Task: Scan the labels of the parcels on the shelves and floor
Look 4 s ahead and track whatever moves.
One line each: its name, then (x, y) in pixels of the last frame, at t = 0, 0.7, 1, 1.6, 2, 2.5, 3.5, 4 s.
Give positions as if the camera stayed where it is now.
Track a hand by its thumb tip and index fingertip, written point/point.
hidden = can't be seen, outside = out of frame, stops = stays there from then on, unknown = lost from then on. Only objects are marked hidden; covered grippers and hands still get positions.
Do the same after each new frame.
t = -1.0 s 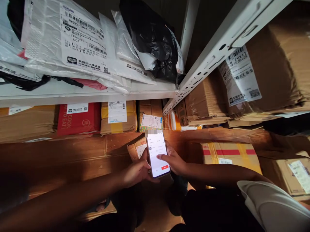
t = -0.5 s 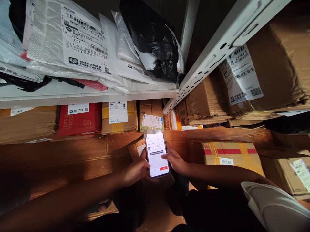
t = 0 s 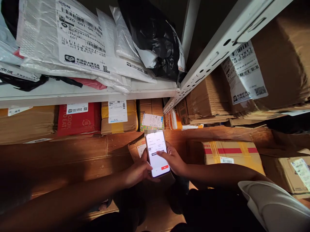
left hand: (152, 168)/(154, 145) (152, 169)/(154, 146) (154, 172)/(153, 145) (154, 172)/(153, 146) (152, 173)/(153, 145) (153, 172)/(155, 147) (154, 162)/(151, 145) (150, 173)/(152, 145)
right hand: (157, 152)/(157, 146) (158, 152)/(156, 147) (159, 151)/(156, 147) (154, 152)/(155, 146) (155, 159)/(156, 147) (157, 154)/(156, 147) (159, 160)/(155, 148) (162, 160)/(155, 147)

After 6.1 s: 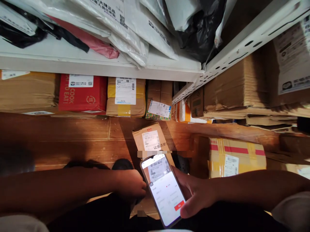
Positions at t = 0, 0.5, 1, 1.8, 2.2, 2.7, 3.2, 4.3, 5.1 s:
smartphone: (163, 189) (164, 188) (166, 176) (167, 170) (173, 156) (177, 149) (185, 168) (191, 152) (198, 153)
brown Cheerwin cardboard box with white label: (153, 147) (153, 147) (153, 147) (153, 147) (153, 147) (153, 147) (157, 152) (182, 132) (165, 126)
right hand: outside/(156, 173) outside/(158, 175) (171, 183)/(164, 169) (177, 196)/(164, 162) (177, 176)/(170, 149) (180, 168)/(176, 145) (221, 182)/(175, 154) (189, 148)/(184, 151) (196, 156)/(187, 145)

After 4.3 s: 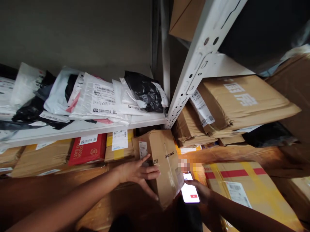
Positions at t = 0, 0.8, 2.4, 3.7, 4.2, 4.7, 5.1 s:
smartphone: (189, 187) (190, 185) (182, 167) hidden hidden hidden hidden
brown Cheerwin cardboard box with white label: (160, 165) (157, 163) (149, 147) hidden hidden hidden hidden
left hand: (148, 177)/(159, 198) (139, 185)/(140, 172) (138, 164)/(139, 165) unknown
right hand: (185, 182)/(183, 187) (188, 188)/(181, 179) (178, 165)/(173, 162) unknown

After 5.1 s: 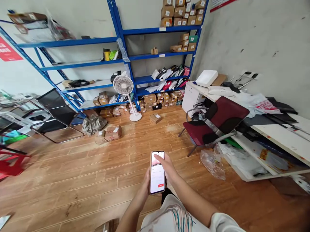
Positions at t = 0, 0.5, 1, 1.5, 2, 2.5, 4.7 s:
smartphone: (157, 172) (155, 126) (150, 113) (145, 106) (143, 105) (143, 104) (164, 87)
left hand: (150, 171)/(154, 164) (148, 123)/(153, 124) (144, 111)/(148, 113) (140, 103)/(145, 105) (139, 102)/(143, 104) (139, 103)/(143, 104) (160, 87)/(160, 89)
right hand: (154, 154)/(156, 154) (156, 123)/(155, 121) (150, 111)/(151, 108) (147, 107)/(145, 104) (143, 105)/(144, 104) (144, 105)/(143, 102) (166, 84)/(162, 86)

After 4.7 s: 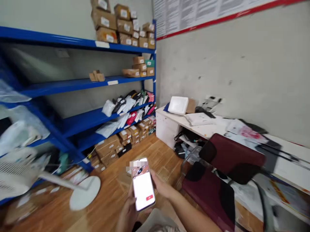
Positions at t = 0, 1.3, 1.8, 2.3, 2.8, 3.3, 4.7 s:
smartphone: (143, 185) hidden outside hidden hidden hidden hidden

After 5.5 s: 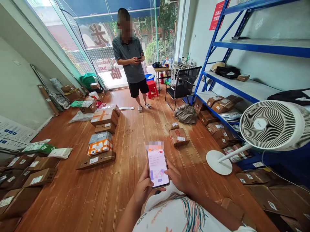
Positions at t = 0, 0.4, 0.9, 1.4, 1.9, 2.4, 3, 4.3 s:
smartphone: (157, 166) (157, 166) (162, 167) (161, 168) (159, 168) (159, 168) (159, 167) (146, 165)
left hand: (152, 186)/(150, 159) (153, 186)/(151, 158) (158, 188)/(153, 160) (158, 188)/(152, 160) (156, 181)/(151, 160) (157, 186)/(150, 160) (155, 186)/(151, 160) (143, 181)/(140, 160)
right hand: (165, 172)/(158, 160) (165, 172)/(159, 161) (165, 156)/(160, 157) (163, 165)/(159, 160) (163, 185)/(159, 163) (160, 172)/(159, 163) (166, 159)/(162, 151) (148, 161)/(146, 155)

